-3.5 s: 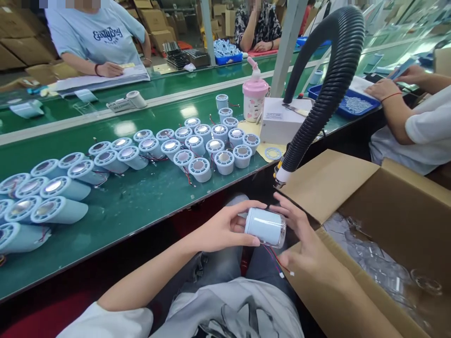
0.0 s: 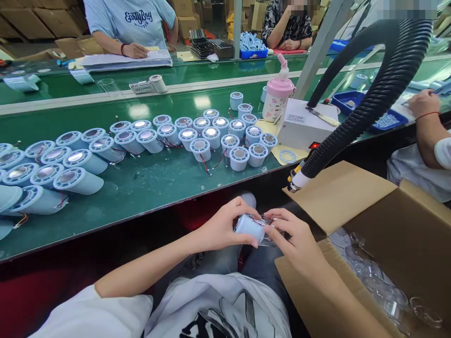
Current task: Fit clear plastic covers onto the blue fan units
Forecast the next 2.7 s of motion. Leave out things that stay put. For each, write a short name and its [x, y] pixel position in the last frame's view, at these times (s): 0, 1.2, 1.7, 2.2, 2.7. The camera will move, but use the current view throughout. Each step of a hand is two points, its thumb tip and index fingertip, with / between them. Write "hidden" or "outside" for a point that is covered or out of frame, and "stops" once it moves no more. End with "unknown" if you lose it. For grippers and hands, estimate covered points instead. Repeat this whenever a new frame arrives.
blue fan unit: [249, 230] [280, 190] [271, 228] [271, 237] [270, 239]
clear plastic cover: [267, 233] [290, 194] [277, 231] [277, 239] [276, 242]
left hand: [261, 250]/[261, 221] [283, 201]/[283, 184] [268, 253]/[282, 210] [264, 267]/[284, 219] [261, 268]/[283, 221]
right hand: [266, 227]/[268, 243] [285, 205]/[288, 193] [280, 246]/[281, 224] [286, 249]/[282, 226] [290, 228]/[279, 234]

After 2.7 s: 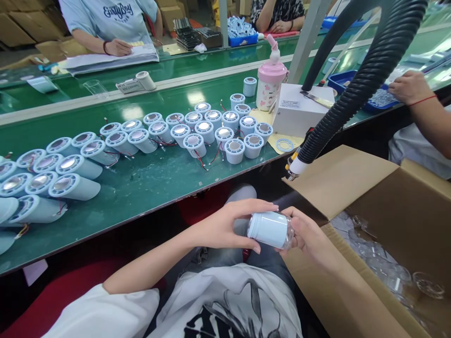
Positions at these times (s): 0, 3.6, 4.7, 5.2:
blue fan unit: [268, 229] [235, 91] stops
blue fan unit: [195, 145] hidden [259, 220] [263, 227]
clear plastic cover: [275, 231] [235, 93] stops
clear plastic cover: hidden [282, 217] [265, 222] [269, 229]
right hand: [288, 217]/[279, 223] [284, 231]/[277, 207] [270, 239]/[267, 217] [276, 245]/[275, 217]

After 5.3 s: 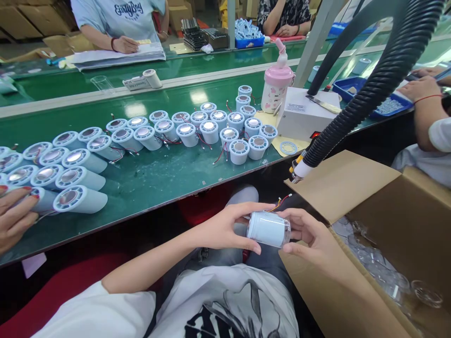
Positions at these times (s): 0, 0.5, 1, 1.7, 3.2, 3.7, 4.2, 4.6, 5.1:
blue fan unit: [267, 229] [269, 231] [269, 231] [269, 228] [225, 83] [234, 95] stops
blue fan unit: [239, 151] [239, 151] [239, 151] [239, 151] [239, 151] [235, 155] [233, 200] [249, 229] [263, 226]
clear plastic cover: [273, 230] [275, 233] [276, 232] [274, 229] [225, 85] [234, 97] stops
clear plastic cover: hidden hidden hidden hidden hidden hidden [311, 232] [272, 219] [275, 229]
left hand: [261, 258]/[276, 208] [261, 259]/[277, 209] [261, 259]/[277, 211] [266, 247]/[274, 209] [231, 86]/[225, 86] [248, 162]/[233, 143] [227, 185]/[238, 193] [263, 227]/[262, 223] [265, 248]/[275, 210]
right hand: [280, 245]/[279, 218] [285, 226]/[277, 218] [286, 211]/[271, 235] [278, 251]/[279, 225] unknown

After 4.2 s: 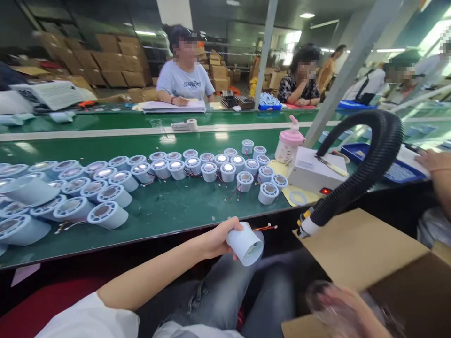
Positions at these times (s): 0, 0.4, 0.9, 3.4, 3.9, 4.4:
blue fan unit: [245, 243] [256, 281] [272, 282] hidden hidden hidden
blue fan unit: [108, 215] [108, 215] [108, 215] [108, 215] [138, 211] [217, 273]
clear plastic cover: [328, 305] [283, 276] [285, 290] hidden hidden hidden
left hand: [241, 226]/[249, 237] [272, 283]/[271, 278] [272, 312]/[286, 266] [64, 188]/[34, 184] [166, 212]/[158, 203] [230, 246]/[238, 254]
right hand: [317, 302]/[319, 268] [286, 290]/[274, 280] [292, 273]/[302, 300] unknown

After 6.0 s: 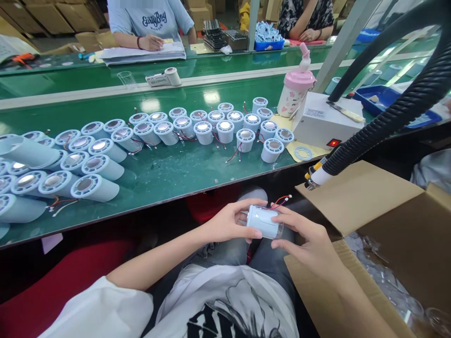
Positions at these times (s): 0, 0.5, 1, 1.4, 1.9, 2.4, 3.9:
blue fan unit: [263, 222] [267, 230] [269, 231] [269, 232] [270, 233] [269, 233] [272, 239]
clear plastic cover: [270, 224] [274, 232] [274, 233] [276, 235] [281, 237] [287, 238] [277, 241]
left hand: [263, 240]/[268, 204] [263, 256]/[277, 209] [263, 258]/[277, 210] [262, 258]/[278, 212] [259, 263]/[280, 217] [261, 262]/[276, 219] [266, 273]/[279, 211]
right hand: [273, 240]/[271, 222] [279, 244]/[279, 222] [284, 230]/[279, 220] [286, 222]/[280, 221] [292, 228]/[285, 221] [298, 231]/[291, 222] [288, 223]/[278, 228]

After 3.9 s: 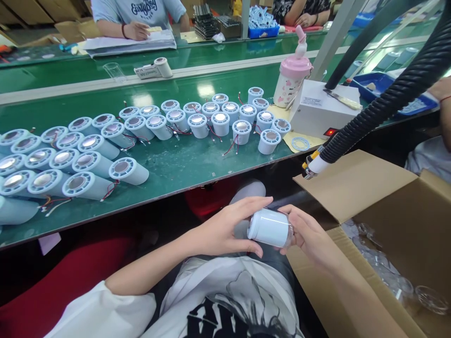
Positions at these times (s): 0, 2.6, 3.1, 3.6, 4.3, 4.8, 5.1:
blue fan unit: [269, 228] [231, 69] stops
blue fan unit: [241, 131] [241, 131] [228, 135] [247, 191] [268, 207] [275, 208] [278, 212]
clear plastic cover: [275, 230] [231, 72] stops
clear plastic cover: hidden hidden hidden [330, 216] [282, 212] [281, 211] [284, 214]
left hand: [265, 261]/[276, 201] [230, 87]/[220, 82] [225, 138]/[239, 138] [253, 168]/[255, 193] [271, 232]/[279, 196] [274, 225]/[279, 192] [274, 236]/[286, 192]

